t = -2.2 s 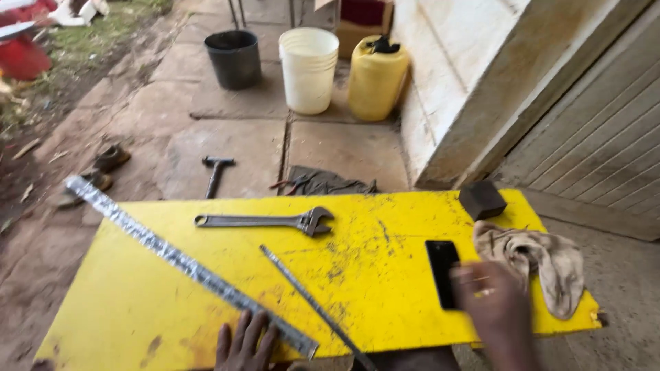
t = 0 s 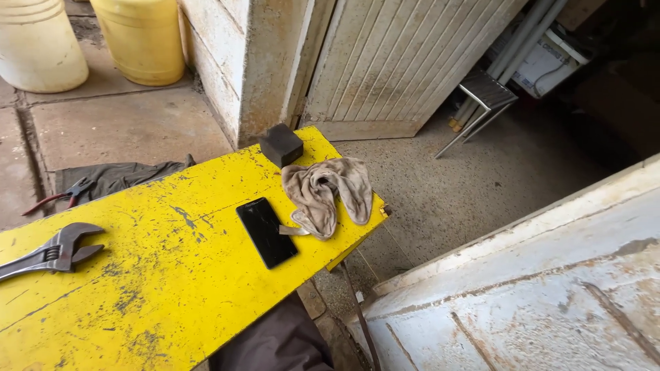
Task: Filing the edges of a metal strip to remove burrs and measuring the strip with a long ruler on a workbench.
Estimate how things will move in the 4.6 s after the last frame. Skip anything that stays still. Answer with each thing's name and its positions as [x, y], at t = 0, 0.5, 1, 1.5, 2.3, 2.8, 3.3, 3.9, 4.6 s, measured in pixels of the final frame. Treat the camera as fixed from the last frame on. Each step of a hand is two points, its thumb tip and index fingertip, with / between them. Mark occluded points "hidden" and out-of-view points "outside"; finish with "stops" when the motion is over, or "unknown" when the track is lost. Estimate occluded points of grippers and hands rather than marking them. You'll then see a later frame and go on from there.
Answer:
thin hacksaw blade: hidden [121, 338] [258, 278] [213, 324] outside outside outside outside outside

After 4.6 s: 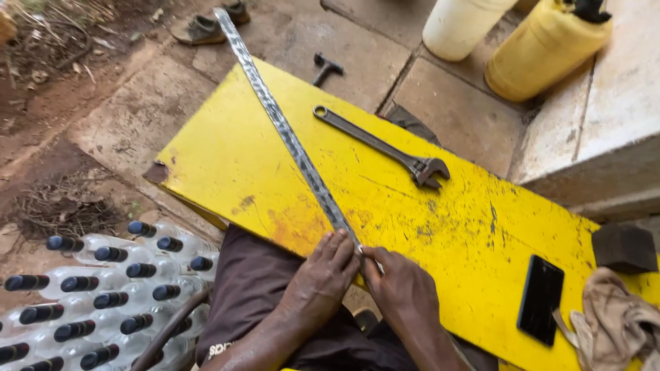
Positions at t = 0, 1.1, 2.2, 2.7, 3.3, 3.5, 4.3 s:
thin hacksaw blade: [378, 266] [443, 303] [453, 308] [372, 234] [375, 239] [450, 300] [435, 279]
right hand: [363, 256]/[363, 247] [359, 233]/[357, 227] [354, 232]/[352, 228] [356, 230]/[354, 227] [356, 230]/[356, 226] [355, 231]/[353, 225] [342, 206]/[339, 199]

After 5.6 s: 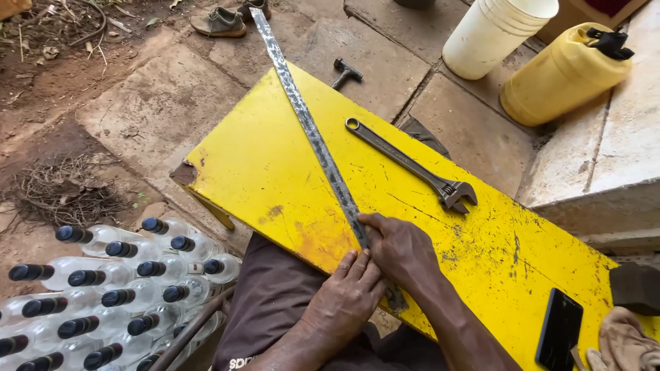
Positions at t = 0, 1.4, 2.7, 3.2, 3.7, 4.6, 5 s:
long mottled metal strip: [324, 157] [326, 157] [332, 171] [359, 215] [351, 202] stops
thin hacksaw blade: hidden hidden [481, 310] [479, 308] [476, 305] [476, 284] [481, 302]
left hand: [377, 292]/[393, 271] [382, 293]/[396, 268] [384, 299]/[397, 279] [378, 307]/[393, 283] [379, 280]/[397, 263] [387, 277]/[395, 269] [387, 279]/[397, 267]
right hand: [368, 224]/[361, 214] [349, 209]/[347, 200] [356, 217]/[349, 210] [393, 257]/[386, 251] [367, 220]/[362, 214] [364, 217]/[361, 213] [362, 216]/[358, 214]

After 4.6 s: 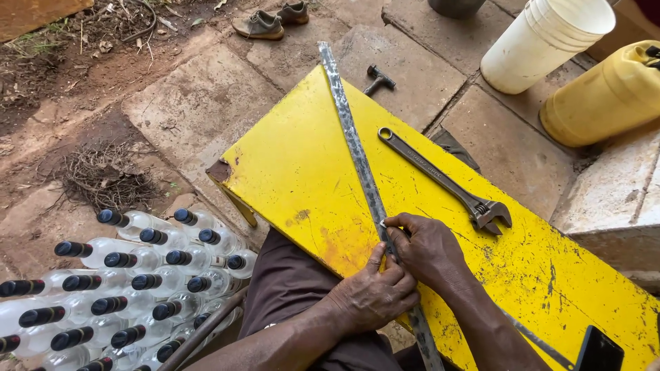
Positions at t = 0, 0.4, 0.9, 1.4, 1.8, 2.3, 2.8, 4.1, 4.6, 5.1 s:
long mottled metal strip: [378, 213] [377, 211] [377, 210] [375, 205] [376, 206] [371, 198] [375, 206] [372, 204] [378, 218] [373, 206]
thin hacksaw blade: [502, 312] [507, 332] [519, 347] [510, 334] [504, 323] hidden hidden hidden [510, 348] [494, 322]
right hand: [388, 230]/[384, 226] [386, 229]/[382, 226] [387, 229]/[382, 228] [382, 220]/[378, 217] [385, 222]/[381, 219] [375, 210]/[374, 206] [378, 213]/[376, 209] [375, 211]/[374, 205] [376, 214]/[375, 208] [371, 202]/[370, 198]

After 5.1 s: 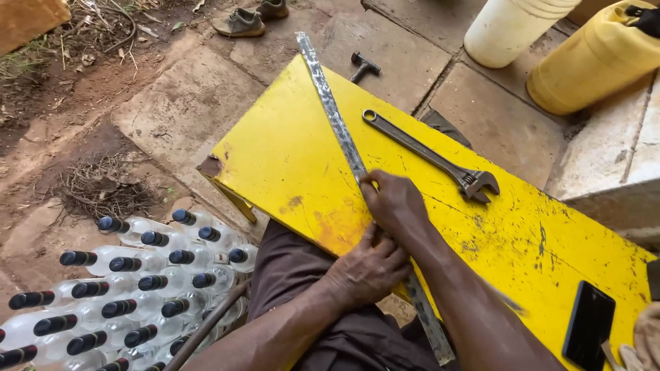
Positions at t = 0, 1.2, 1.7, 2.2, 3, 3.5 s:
long mottled metal strip: [366, 190] [374, 199] [371, 199] [372, 198] [375, 205] [380, 213]
thin hacksaw blade: [490, 288] hidden hidden hidden [481, 270] [472, 238]
left hand: [406, 273]/[417, 260] [409, 275]/[419, 261] [408, 276]/[419, 261] [409, 277]/[420, 260] [404, 276]/[417, 257] [409, 308]/[425, 280]
right hand: [363, 185]/[362, 182] [372, 186]/[373, 185] [373, 184]/[372, 181] [373, 183]/[373, 181] [378, 192]/[373, 189] [474, 248]/[468, 227]

